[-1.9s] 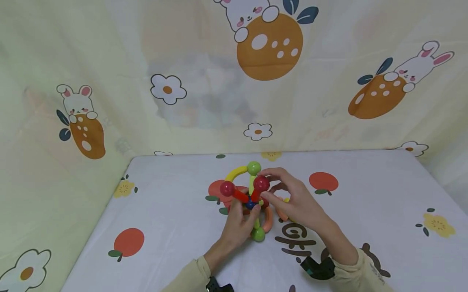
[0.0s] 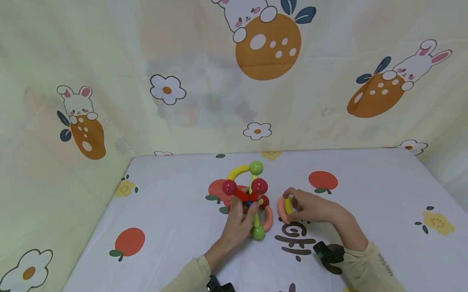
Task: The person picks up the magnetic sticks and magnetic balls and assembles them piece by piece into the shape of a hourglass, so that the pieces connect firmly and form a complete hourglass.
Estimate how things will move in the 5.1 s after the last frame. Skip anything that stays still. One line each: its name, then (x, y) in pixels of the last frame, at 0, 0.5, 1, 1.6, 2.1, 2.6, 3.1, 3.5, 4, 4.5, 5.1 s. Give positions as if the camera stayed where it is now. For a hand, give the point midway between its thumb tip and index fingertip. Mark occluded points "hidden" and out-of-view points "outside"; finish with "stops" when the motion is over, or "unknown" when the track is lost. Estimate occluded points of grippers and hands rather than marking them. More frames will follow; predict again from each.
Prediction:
yellow curved magnetic stick: (288, 207) (292, 206) (286, 185) (288, 176) (273, 183) (278, 181) (284, 173) (278, 175) (272, 174) stops
right hand: (290, 207) (294, 206) (292, 182) (292, 167) (279, 181) (284, 176) (289, 165) (283, 166) (275, 165) stops

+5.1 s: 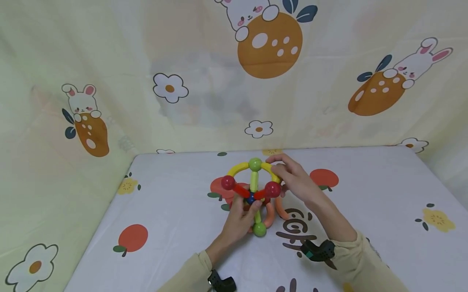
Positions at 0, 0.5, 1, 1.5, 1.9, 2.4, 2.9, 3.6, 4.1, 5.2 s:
magnetic stick-and-ball hourglass assembly: (252, 199) (253, 199) (251, 199) (251, 199) (253, 199) (257, 200) (262, 198) (264, 198) stops
yellow curved magnetic stick: (271, 170) (272, 170) (268, 168) (266, 167) (262, 165) (261, 165) (259, 162) (259, 162) (263, 162) (258, 163)
pink curved magnetic stick: (279, 209) (279, 209) (279, 209) (279, 209) (279, 209) (280, 205) (288, 201) (301, 183) (296, 186) (290, 184)
right hand: (275, 164) (277, 163) (276, 161) (283, 169) (283, 192) (281, 203) (289, 195) (303, 173) (297, 177) (295, 171)

